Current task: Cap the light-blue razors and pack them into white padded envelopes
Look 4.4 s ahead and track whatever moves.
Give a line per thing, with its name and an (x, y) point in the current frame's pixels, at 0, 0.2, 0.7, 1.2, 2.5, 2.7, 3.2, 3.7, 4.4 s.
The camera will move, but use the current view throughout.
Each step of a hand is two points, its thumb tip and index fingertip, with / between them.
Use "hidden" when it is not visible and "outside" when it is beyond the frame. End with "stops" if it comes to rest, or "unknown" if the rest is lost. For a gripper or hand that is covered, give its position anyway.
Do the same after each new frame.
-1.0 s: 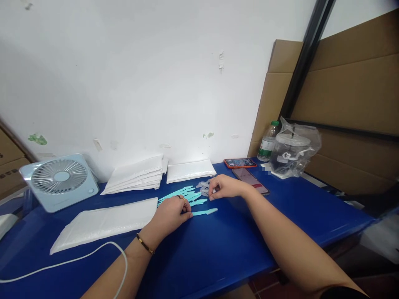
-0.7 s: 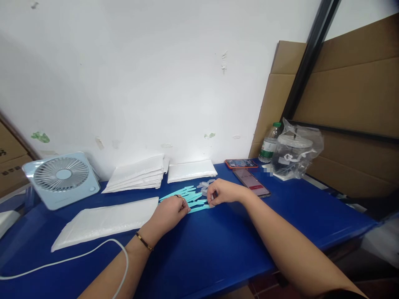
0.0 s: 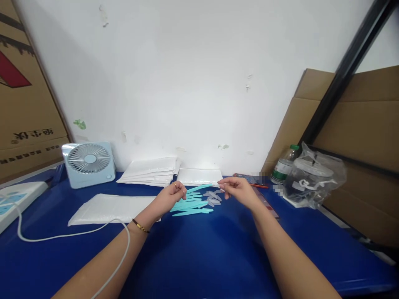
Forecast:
light-blue razor: (198, 188) (194, 189) (192, 192) (194, 193) (192, 197) (195, 200) stops
light-blue razor: hidden hidden hidden hidden hidden (202, 209) (199, 211) (195, 210) (192, 201)
clear razor cap: hidden hidden hidden hidden hidden hidden (214, 191) (211, 201) (203, 202)
left hand: (188, 190)/(185, 194) (188, 191)/(186, 190) (186, 192)/(186, 192) (190, 195)/(188, 188) (204, 224)/(205, 217) (195, 212)/(199, 215) (192, 211)/(194, 204) (193, 215)/(192, 203) (192, 206)/(192, 193)
right hand: (221, 186)/(219, 185) (222, 184)/(218, 183) (217, 184)/(215, 189) (215, 186)/(213, 189) (205, 196)/(204, 195) (212, 192)/(211, 192) (216, 194)/(213, 193) (213, 204)/(211, 203) (207, 202)/(204, 200)

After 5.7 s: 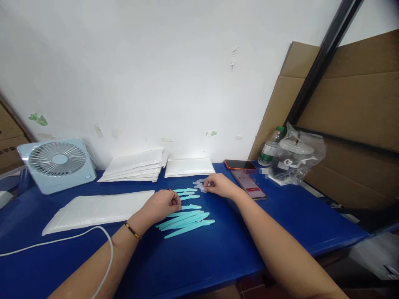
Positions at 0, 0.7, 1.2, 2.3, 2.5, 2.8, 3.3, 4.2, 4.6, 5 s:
light-blue razor: (188, 208) (188, 199) (186, 195) hidden hidden hidden hidden hidden hidden hidden
light-blue razor: hidden (183, 213) (183, 213) (187, 199) (186, 198) (186, 200) hidden hidden hidden hidden
light-blue razor: hidden hidden hidden (180, 214) (180, 214) (185, 213) (187, 202) (186, 197) hidden hidden
clear razor cap: (204, 187) (200, 197) hidden hidden hidden hidden hidden hidden hidden hidden
clear razor cap: hidden hidden hidden hidden hidden (206, 183) (205, 187) (195, 194) hidden hidden
left hand: (183, 207)/(180, 210) (177, 201)/(175, 203) (181, 198)/(179, 196) (181, 199)/(175, 202) (181, 197)/(177, 198) (180, 213)/(177, 209) (175, 203)/(174, 208) (179, 195)/(176, 201) (183, 204)/(182, 200) (179, 208)/(179, 211)
right hand: (207, 190)/(205, 189) (204, 198)/(202, 199) (202, 189)/(199, 190) (204, 200)/(203, 198) (197, 197)/(197, 195) (210, 186)/(207, 185) (209, 190)/(205, 190) (197, 196)/(193, 196) (210, 180)/(209, 182) (212, 186)/(211, 187)

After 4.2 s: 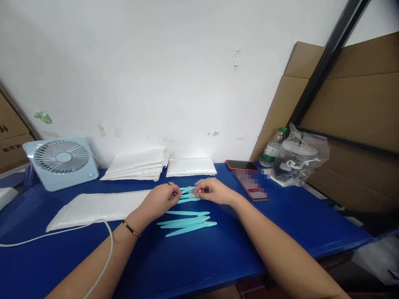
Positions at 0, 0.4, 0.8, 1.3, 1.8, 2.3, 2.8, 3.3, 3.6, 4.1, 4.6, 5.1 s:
light-blue razor: (189, 213) (189, 213) (192, 206) (185, 190) (183, 193) hidden hidden hidden hidden hidden hidden hidden
light-blue razor: hidden hidden (184, 220) (184, 220) (184, 220) (192, 217) (190, 203) (188, 202) (187, 200) hidden hidden hidden
light-blue razor: hidden hidden hidden hidden hidden hidden (183, 213) (183, 213) (183, 213) (187, 204) (187, 198) (185, 194)
clear razor cap: hidden hidden (209, 181) (202, 186) hidden hidden hidden hidden hidden hidden hidden hidden
clear razor cap: hidden hidden hidden hidden hidden (211, 179) (206, 195) (197, 200) hidden hidden hidden hidden
clear razor cap: hidden hidden hidden hidden hidden hidden hidden hidden (202, 184) (204, 183) (200, 196) hidden
left hand: (181, 194)/(178, 200) (184, 203)/(183, 200) (180, 207)/(180, 210) (175, 191)/(171, 198) (179, 196)/(180, 193) (188, 214)/(183, 217) (184, 203)/(180, 208) (182, 201)/(179, 206) (182, 208)/(180, 205) (177, 205)/(178, 208) (176, 199)/(177, 201) (178, 198)/(180, 197)
right hand: (199, 196)/(194, 196) (212, 180)/(210, 181) (213, 186)/(212, 187) (208, 187)/(205, 187) (212, 178)/(208, 177) (214, 181)/(212, 181) (208, 198)/(206, 197) (201, 203)/(198, 201) (205, 186)/(202, 185) (206, 187)/(206, 188) (203, 198)/(201, 199) (199, 187)/(196, 187)

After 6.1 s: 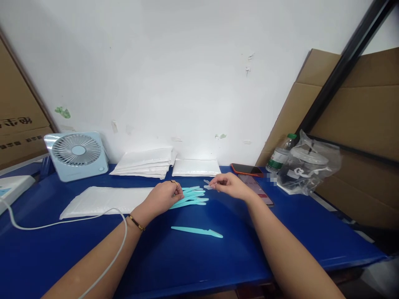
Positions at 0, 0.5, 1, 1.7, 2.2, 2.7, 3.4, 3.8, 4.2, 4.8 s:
bunch of light-blue razors: hidden hidden hidden hidden hidden hidden (189, 197) (192, 201) (194, 193) (188, 205)
light-blue razor: (197, 231) (197, 231) (197, 231) (200, 227) (199, 219) (196, 204) hidden hidden hidden hidden
clear razor cap: (208, 187) (205, 191) (200, 191) hidden hidden hidden hidden hidden hidden hidden
clear razor cap: (206, 181) (206, 181) (207, 182) (208, 182) (216, 177) (215, 199) hidden hidden hidden hidden
left hand: (183, 195)/(180, 198) (183, 195)/(180, 197) (183, 196)/(181, 198) (194, 227)/(192, 228) (196, 226)/(192, 221) (188, 206)/(185, 209) (185, 209)/(183, 186) (182, 207)/(185, 203) (187, 198)/(186, 192) (195, 207)/(197, 202)
right hand: (213, 186)/(210, 187) (208, 191)/(206, 192) (203, 192)/(200, 192) (211, 183)/(211, 184) (217, 179)/(218, 181) (221, 202)/(219, 202) (202, 201)/(198, 193) (199, 207)/(195, 200) (193, 191)/(192, 180) unknown

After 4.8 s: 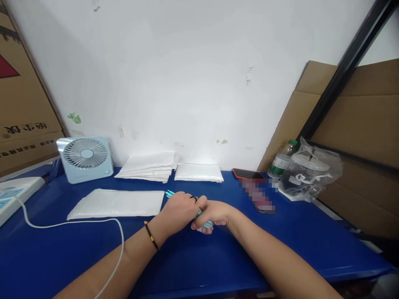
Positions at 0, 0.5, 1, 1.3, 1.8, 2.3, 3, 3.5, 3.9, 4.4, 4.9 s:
white padded envelope: (117, 203) (117, 203) (117, 203) (117, 203) (145, 218) (152, 235) (176, 234) (159, 197) (167, 211) (158, 222) (158, 222)
bunch of light-blue razors: (190, 209) (198, 216) (187, 200) (200, 188) (211, 182) (212, 182) (211, 190) (210, 194) (221, 176) (189, 201) (197, 202)
left hand: (197, 211)/(199, 206) (193, 206)/(189, 212) (176, 181)/(181, 161) (176, 187)/(171, 175) (178, 234)/(170, 232) (166, 204)/(150, 188) (188, 238)/(190, 192) (167, 194)/(173, 191) (184, 225)/(184, 204) (167, 173)/(182, 163) (195, 204)/(192, 200)

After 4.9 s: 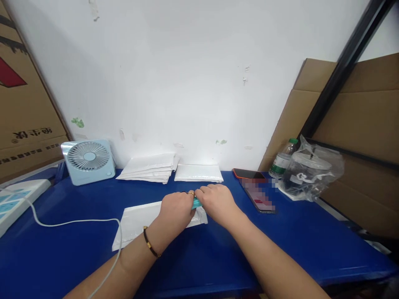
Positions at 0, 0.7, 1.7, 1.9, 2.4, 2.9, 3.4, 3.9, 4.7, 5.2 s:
white padded envelope: (157, 221) (157, 221) (168, 208) (167, 207) (169, 195) (173, 193) (173, 208) (171, 208) (173, 214) (174, 212)
bunch of light-blue razors: (196, 202) (204, 210) (231, 179) (229, 183) (219, 192) (216, 197) (212, 207) (209, 197) hidden hidden
left hand: (194, 205)/(191, 201) (196, 200)/(196, 201) (169, 206)/(181, 200) (176, 203)/(187, 187) (175, 214)/(174, 182) (173, 202)/(177, 188) (192, 210)/(196, 202) (190, 207)/(191, 199) (151, 235)/(161, 196) (155, 233)/(164, 199)
right hand: (203, 197)/(200, 198) (201, 224)/(197, 213) (225, 189)/(230, 193) (228, 197)/(233, 199) (225, 207)/(228, 207) (227, 208)/(227, 207) (213, 226)/(205, 195) (214, 173)/(198, 176) (210, 206)/(207, 202) (211, 208)/(206, 206)

